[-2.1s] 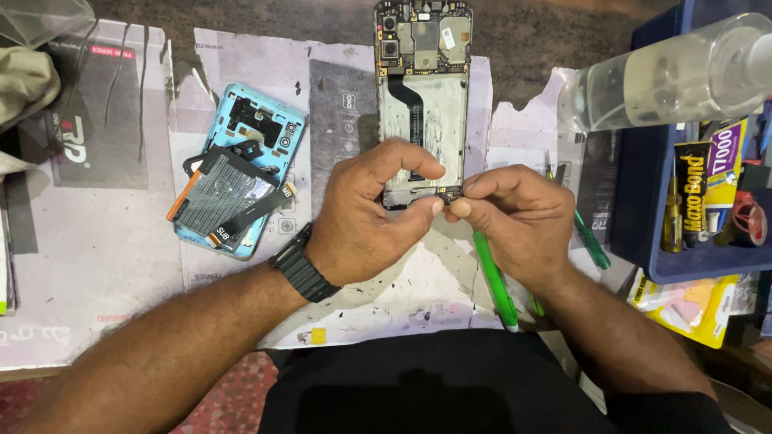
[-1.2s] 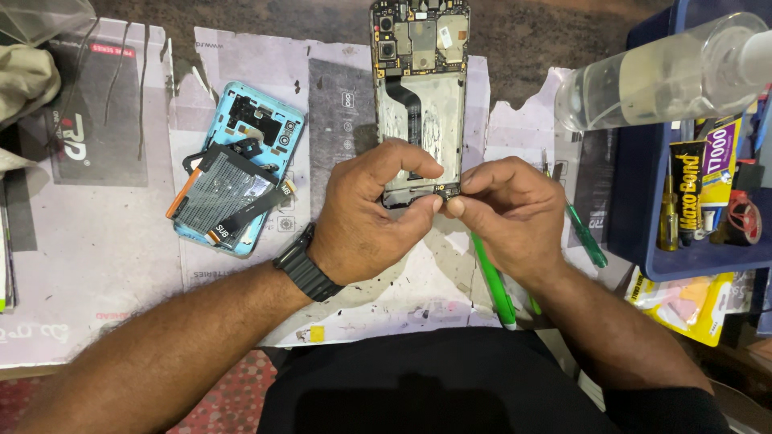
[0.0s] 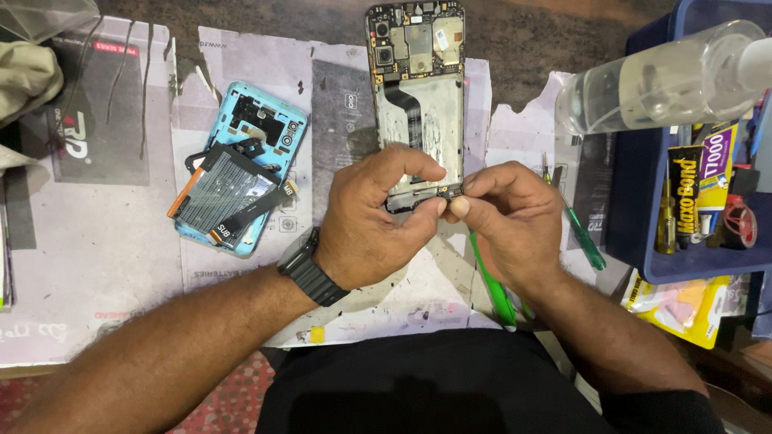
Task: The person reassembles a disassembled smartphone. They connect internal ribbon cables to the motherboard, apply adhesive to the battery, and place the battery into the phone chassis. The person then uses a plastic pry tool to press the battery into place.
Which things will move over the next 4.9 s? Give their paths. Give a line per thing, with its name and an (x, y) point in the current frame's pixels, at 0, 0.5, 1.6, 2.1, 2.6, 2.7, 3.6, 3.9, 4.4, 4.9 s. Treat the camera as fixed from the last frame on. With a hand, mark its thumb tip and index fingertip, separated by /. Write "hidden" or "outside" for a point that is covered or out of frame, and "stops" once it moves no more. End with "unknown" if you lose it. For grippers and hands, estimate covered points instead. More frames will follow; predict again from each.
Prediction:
open smartphone chassis with motherboard: (417, 106) (417, 108) (421, 110) (422, 107) (436, 112) (438, 113) (442, 111) (443, 110) (439, 110) (446, 111)
left hand: (439, 200)/(435, 174) (440, 201)/(435, 173) (438, 202)/(434, 178) (439, 199)/(431, 176) (444, 205)/(435, 174) (444, 204)/(437, 168) (441, 204)/(446, 162) stops
right hand: (464, 205)/(470, 192) (464, 205)/(470, 192) (462, 203)/(469, 176) (456, 204)/(465, 177) (459, 206)/(473, 174) (456, 207)/(471, 173) (460, 206)/(475, 168) (462, 206)/(473, 167) (458, 206)/(472, 164) (470, 206)/(476, 161)

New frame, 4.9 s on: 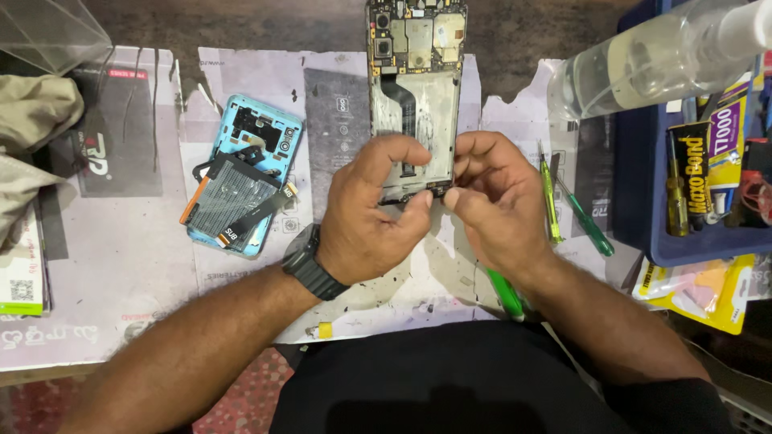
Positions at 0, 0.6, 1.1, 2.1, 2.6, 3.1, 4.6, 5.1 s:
open smartphone chassis with motherboard: (415, 100) (421, 102) (431, 98) (438, 128) (400, 194) (411, 200) (437, 174) (417, 204)
left hand: (426, 198)/(418, 154) (419, 185)/(419, 140) (429, 196)/(428, 155) (429, 163)/(439, 115) (397, 158)/(421, 124) (416, 166)/(440, 139) (411, 184)/(410, 146) (409, 204)/(391, 160)
right hand: (451, 194)/(454, 148) (446, 203)/(441, 148) (447, 200)/(450, 160) (442, 214)/(444, 172) (522, 337)/(544, 297) outside (545, 241)/(557, 216) (467, 201)/(474, 167)

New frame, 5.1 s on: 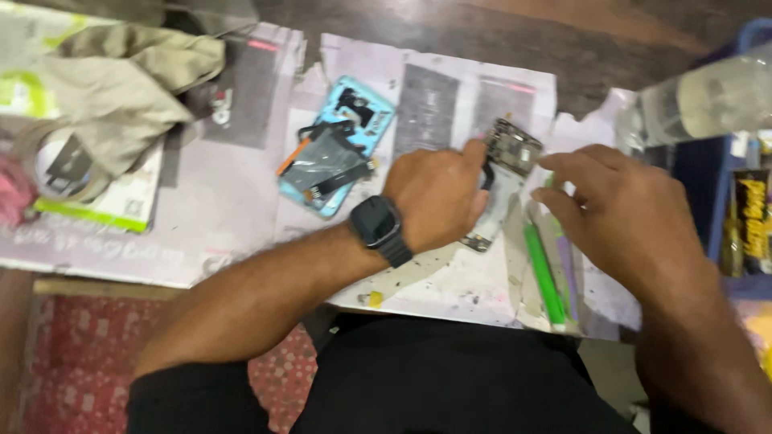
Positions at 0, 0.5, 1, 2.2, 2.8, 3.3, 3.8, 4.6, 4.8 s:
open smartphone chassis with motherboard: (499, 184) (431, 218) (431, 218) (505, 183) (532, 178) (512, 187) (524, 162) (493, 167) (491, 163)
black ribbon cable marked SUB: (339, 181) (339, 181) (379, 161) (542, 219) (513, 256) (511, 246) (546, 236) (509, 228) (507, 228)
right hand: (537, 195)/(548, 167) (384, 175)/(381, 144) (398, 160)/(396, 141) (551, 191)/(547, 196) (549, 226)/(535, 231) (548, 223)/(547, 236) (562, 196)/(554, 188) (523, 192)/(528, 183) (520, 191)/(522, 181)

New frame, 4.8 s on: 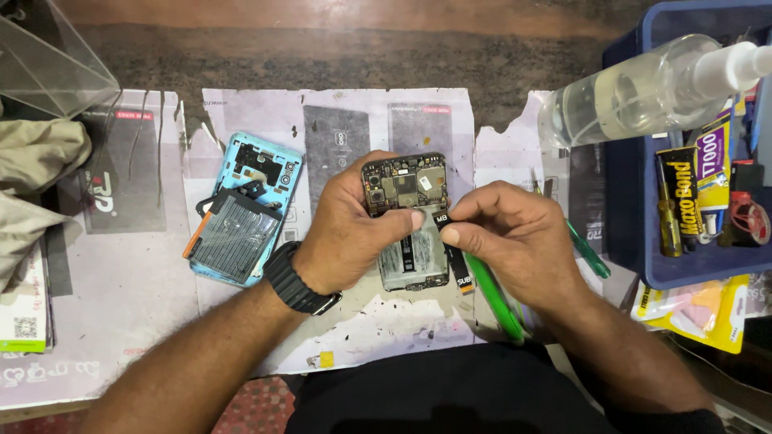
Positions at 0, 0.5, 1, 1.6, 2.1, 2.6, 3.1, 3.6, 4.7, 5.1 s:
black ribbon cable marked SUB: (454, 253) (450, 248) (443, 247) (438, 249) (435, 245) stops
left hand: (418, 216)/(417, 176) (417, 211)/(412, 172) (418, 212)/(411, 176) (416, 209)/(409, 179) (419, 213)/(410, 181) (420, 216)/(409, 178) (417, 219)/(403, 170) (417, 216)/(398, 164) stops
right hand: (450, 232)/(451, 219) (450, 223)/(454, 215) (445, 218)/(455, 209) (439, 219)/(451, 211) (441, 210)/(440, 187) (439, 216)/(434, 199) (439, 221)/(434, 205) (438, 225)/(441, 196) (436, 219)/(448, 207) (435, 219)/(446, 210)

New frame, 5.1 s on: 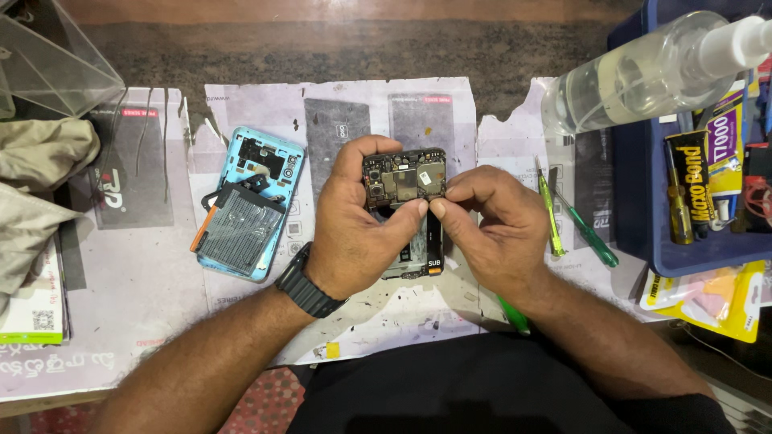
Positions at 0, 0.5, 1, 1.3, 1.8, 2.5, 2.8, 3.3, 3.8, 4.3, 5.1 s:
open smartphone chassis with motherboard: (405, 209) (407, 209) (405, 211) (405, 206) (409, 205) (409, 206) (408, 207) (402, 207) (407, 211) (406, 216) (394, 177)
black ribbon cable marked SUB: (434, 236) (435, 234) (425, 238) (426, 234) (437, 230) (436, 230) (435, 231) (429, 235) (430, 235) (426, 242) (418, 193)
left hand: (420, 204)/(398, 150) (419, 205)/(398, 148) (420, 203)/(393, 143) (420, 200)/(391, 143) (421, 203)/(396, 143) (420, 204)/(395, 144) (422, 204)/(395, 145) (420, 203)/(388, 141) (422, 209)/(394, 146) (421, 211)/(392, 145) (408, 162)/(380, 102)
right hand: (438, 208)/(449, 198) (436, 204)/(449, 192) (437, 211)/(447, 196) (440, 209)/(451, 184) (442, 203)/(453, 186) (444, 205)/(446, 196) (441, 205)/(445, 196) (435, 208)/(449, 192) (443, 206)/(450, 176) (438, 208)/(439, 183) (424, 162)/(418, 138)

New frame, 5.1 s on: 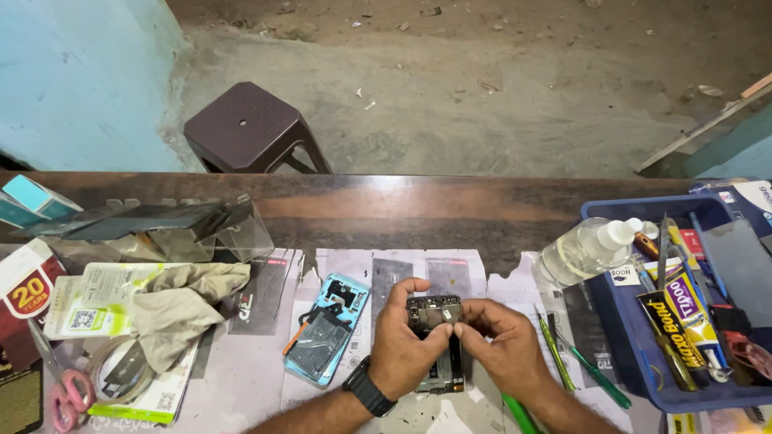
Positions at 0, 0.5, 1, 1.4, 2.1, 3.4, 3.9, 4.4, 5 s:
black ribbon cable marked SUB: (455, 357) (462, 366) (465, 363) (464, 364) (465, 365) (460, 365) stops
left hand: (446, 327)/(428, 287) (449, 333)/(428, 292) (451, 344)/(433, 291) stops
right hand: (459, 332)/(454, 315) (464, 336)/(459, 317) (469, 337)/(464, 317) (470, 342)/(465, 321) (467, 347)/(465, 326) (462, 346)/(473, 329) (467, 347)/(471, 323) (465, 351)/(464, 334) (468, 355)/(462, 332)

